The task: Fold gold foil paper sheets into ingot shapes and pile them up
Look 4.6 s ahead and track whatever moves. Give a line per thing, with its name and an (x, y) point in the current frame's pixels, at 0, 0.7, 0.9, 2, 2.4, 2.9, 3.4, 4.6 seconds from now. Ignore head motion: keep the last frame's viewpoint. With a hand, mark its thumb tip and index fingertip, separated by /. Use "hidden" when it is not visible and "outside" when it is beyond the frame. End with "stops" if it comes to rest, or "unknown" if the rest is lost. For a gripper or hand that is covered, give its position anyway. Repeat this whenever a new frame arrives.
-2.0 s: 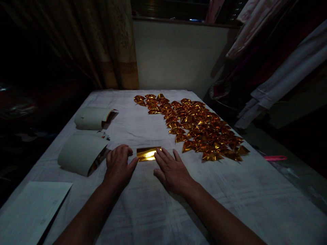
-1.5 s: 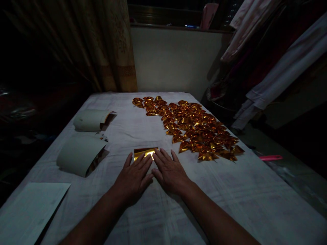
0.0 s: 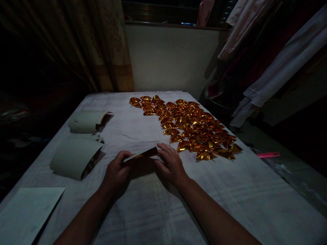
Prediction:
gold foil paper sheet: (142, 157) (145, 163) (145, 165) (141, 187) (143, 163) (145, 158) stops
left hand: (132, 162)/(132, 159) (138, 156)/(135, 149) (139, 159)/(138, 150) (140, 168)/(140, 150) (136, 160)/(139, 152) (139, 172)/(147, 168) (139, 174)/(144, 172) (150, 186)/(155, 170)
right hand: (157, 160)/(153, 152) (161, 156)/(158, 145) (162, 155)/(160, 144) (149, 165)/(142, 161) (154, 161)/(153, 163) (152, 167)/(149, 168) (155, 172)/(152, 172) (156, 165)/(158, 168)

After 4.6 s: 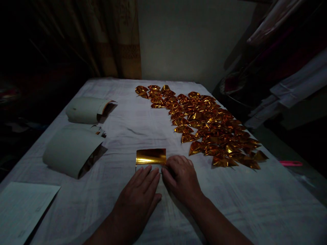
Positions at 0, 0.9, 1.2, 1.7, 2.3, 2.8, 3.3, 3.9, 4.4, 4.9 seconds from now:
left hand: (157, 193)/(164, 174) (157, 192)/(161, 174) (158, 192)/(162, 174) (158, 191)/(162, 173) (145, 194)/(149, 176) (138, 194)/(141, 177) (135, 191)/(141, 177) (142, 174)/(143, 166) (142, 173)/(142, 168) (142, 172)/(143, 159)
right hand: (165, 167)/(166, 171) (164, 167)/(165, 166) (165, 166)/(166, 166) (162, 167)/(165, 168) (165, 167)/(164, 169) (159, 172)/(153, 165) (158, 192)/(158, 167) (167, 181)/(163, 164) (167, 169)/(164, 161) (165, 170)/(164, 157)

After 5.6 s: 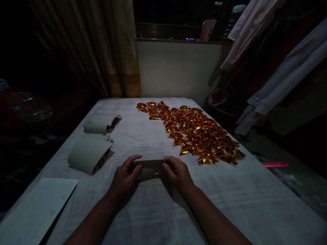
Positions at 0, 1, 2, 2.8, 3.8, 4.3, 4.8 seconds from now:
gold foil paper sheet: (150, 167) (150, 161) (153, 160) (151, 169) (147, 163) stops
left hand: (141, 165)/(142, 158) (142, 153)/(145, 149) (146, 153)/(148, 150) (148, 176)/(148, 171) (154, 186)/(156, 168) stops
right hand: (164, 163)/(162, 164) (165, 170)/(158, 157) (165, 163)/(160, 162) (159, 170)/(157, 171) (158, 161)/(158, 164) (161, 159)/(160, 159) (160, 164)/(155, 161)

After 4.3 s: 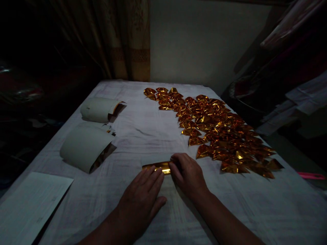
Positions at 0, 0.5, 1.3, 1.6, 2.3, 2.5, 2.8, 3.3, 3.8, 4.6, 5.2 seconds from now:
left hand: (163, 196)/(165, 176) (163, 196)/(165, 176) (161, 194)/(165, 175) (161, 194)/(166, 175) (161, 193)/(165, 176) (161, 194)/(166, 176) (160, 193)/(166, 175) (156, 190)/(160, 179) (147, 190)/(152, 184) (148, 186)/(150, 175) (152, 183)/(152, 170)
right hand: (172, 162)/(171, 161) (171, 169)/(166, 164) (171, 172)/(166, 170) (175, 167)/(171, 161) (174, 166)/(173, 166) (173, 167)/(172, 167) (168, 171)/(169, 171) (170, 171)/(170, 171) (171, 170)/(171, 171) (175, 167)/(171, 168) (156, 188)/(154, 166)

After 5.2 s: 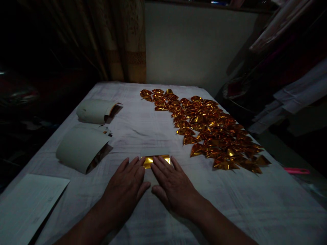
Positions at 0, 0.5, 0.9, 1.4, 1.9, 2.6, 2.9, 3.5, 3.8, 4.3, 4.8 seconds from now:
left hand: (148, 181)/(148, 169) (147, 193)/(144, 172) (156, 189)/(157, 169) (145, 169)/(150, 162) (144, 170)/(149, 167) (140, 168)/(146, 167) (141, 167)/(144, 170) (143, 175)/(149, 170) (146, 177)/(152, 171) (151, 183)/(152, 179) (149, 178)/(150, 175)
right hand: (152, 186)/(150, 165) (156, 180)/(158, 159) (156, 181)/(158, 159) (156, 181)/(159, 159) (162, 169)/(159, 159) (166, 165)/(162, 164) (165, 166)/(161, 165) (166, 163)/(164, 158) (159, 172)/(156, 169) (153, 182)/(153, 173) (157, 175)/(154, 174)

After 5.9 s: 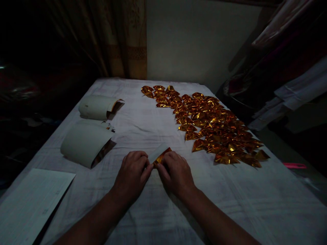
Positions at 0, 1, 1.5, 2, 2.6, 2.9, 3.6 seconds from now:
left hand: (151, 165)/(148, 169) (154, 168)/(158, 167) (159, 180)/(162, 166) (161, 180)/(163, 163) (159, 188)/(160, 166) (157, 190)/(153, 168) (161, 185)/(157, 163)
right hand: (159, 163)/(162, 167) (161, 164)/(161, 166) (163, 163)/(161, 165) (164, 170)/(158, 163) (164, 176)/(158, 167) stops

